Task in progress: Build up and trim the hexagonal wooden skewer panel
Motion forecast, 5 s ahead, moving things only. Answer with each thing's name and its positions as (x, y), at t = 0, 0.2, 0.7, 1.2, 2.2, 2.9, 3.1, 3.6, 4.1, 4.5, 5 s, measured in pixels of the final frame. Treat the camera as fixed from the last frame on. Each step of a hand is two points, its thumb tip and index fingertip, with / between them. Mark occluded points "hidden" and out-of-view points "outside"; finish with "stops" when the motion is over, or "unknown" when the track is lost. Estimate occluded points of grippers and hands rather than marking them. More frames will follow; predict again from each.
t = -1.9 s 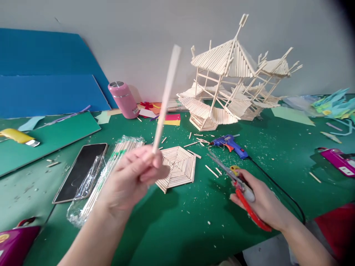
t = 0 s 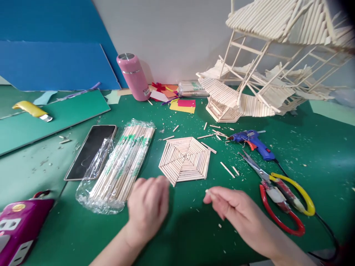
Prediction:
red and yellow scissors: (274, 192) (274, 192) (274, 192) (274, 192) (270, 188) (236, 210) (232, 213) (234, 224) (249, 209) (270, 193) (260, 199)
long wooden skewer: (208, 191) (232, 152) hidden hidden (231, 163) stops
short wooden skewer piece: hidden hidden hidden hidden (158, 170) (191, 179) (190, 183) (195, 190) (208, 197) (207, 194) (202, 217)
left hand: (168, 186)/(172, 189) (152, 177)/(157, 176) (156, 175)/(158, 178) (156, 178)/(158, 179) (156, 179)/(163, 172) (192, 183)/(199, 190) (193, 189)/(201, 193) (197, 198)/(204, 209) (206, 200)/(216, 205) (206, 197)/(214, 198) (198, 217)/(199, 229)
right hand: (214, 195)/(207, 206) (234, 160)/(227, 152) (234, 158)/(228, 147) (237, 157)/(236, 145) (280, 201)/(281, 184) (239, 231)/(235, 185) (237, 237)/(230, 189) (233, 246)/(232, 224) (237, 215)/(240, 208) (273, 199)/(273, 181) (210, 219)/(199, 216)

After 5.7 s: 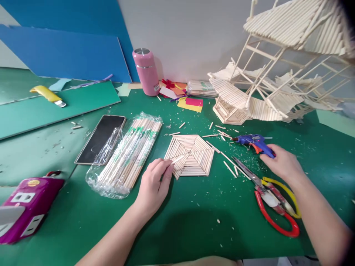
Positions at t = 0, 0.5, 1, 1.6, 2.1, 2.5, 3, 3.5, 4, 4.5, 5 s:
blue hot glue gun: (255, 143) (246, 171) (219, 185) (216, 184) (217, 183) (215, 183) (216, 182) (216, 181) (216, 181) (216, 181) (255, 176)
right hand: (262, 153)/(262, 152) (249, 192)/(250, 191) (222, 202)/(216, 189) (220, 200)/(214, 190) (220, 199)/(214, 189) (219, 199)/(213, 190) (220, 198)/(214, 190) (220, 199)/(214, 190) (220, 199)/(214, 189) (219, 198)/(213, 187) (253, 196)/(249, 194)

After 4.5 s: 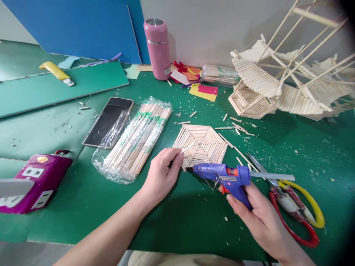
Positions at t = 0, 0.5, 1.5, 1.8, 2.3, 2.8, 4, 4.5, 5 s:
blue hot glue gun: (229, 177) (276, 177) (267, 188) (265, 187) (267, 187) (267, 187) (300, 149) (293, 151) (293, 151)
short wooden skewer piece: (186, 149) (186, 148) (187, 147) (187, 147) (188, 147) (188, 147) (187, 147) (213, 182) (200, 176)
left hand: (183, 156)/(184, 159) (184, 155)/(185, 158) (184, 156)/(184, 158) (184, 157)/(184, 157) (184, 156)/(184, 157) (184, 156)/(184, 157) (184, 156)/(185, 157) (204, 184)/(206, 183) (191, 181)/(191, 173)
right hand: (231, 196)/(224, 183) (270, 198)/(264, 195) (265, 210)/(259, 197) (263, 207)/(258, 198) (264, 209)/(259, 197) (264, 210)/(260, 197) (300, 164)/(295, 161) (247, 188)/(240, 179) (214, 179)/(209, 181)

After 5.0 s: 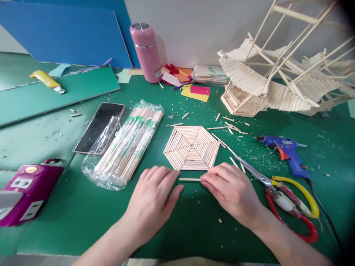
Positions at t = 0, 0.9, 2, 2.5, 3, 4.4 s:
short wooden skewer piece: (191, 180) (189, 174) (192, 174) (198, 173) stops
left hand: (181, 185)/(182, 177) (183, 174)/(182, 164) (185, 176)/(187, 175) (185, 174)/(187, 175) stops
right hand: (205, 182)/(201, 183) (204, 175)/(199, 177) (204, 174)/(196, 176) (222, 161)/(213, 155) (217, 166)/(211, 156) (211, 172)/(205, 157)

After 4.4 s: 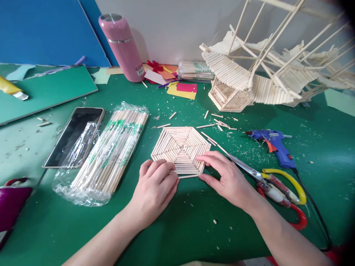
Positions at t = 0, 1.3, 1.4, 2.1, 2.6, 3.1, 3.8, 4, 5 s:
left hand: (177, 178)/(179, 179) (168, 180)/(172, 169) (169, 180)/(172, 169) (167, 180)/(172, 170) (167, 178)/(172, 169) (167, 179)/(171, 170) (168, 180)/(171, 170) (169, 184)/(171, 171) (171, 180)/(177, 167)

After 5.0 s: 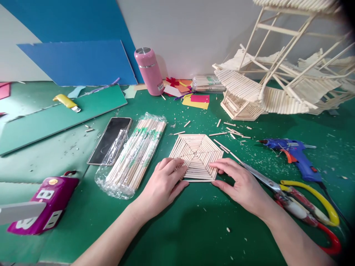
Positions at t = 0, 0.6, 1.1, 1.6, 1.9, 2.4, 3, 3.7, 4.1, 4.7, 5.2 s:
left hand: (186, 181)/(191, 170) (181, 186)/(185, 172) (178, 181)/(184, 181) (180, 180)/(185, 178) (181, 180)/(186, 178) (184, 185)/(186, 178) (165, 179)/(171, 180) (188, 186)/(189, 188) (187, 179)/(187, 186) (191, 181)/(191, 182) (181, 182)/(183, 174)

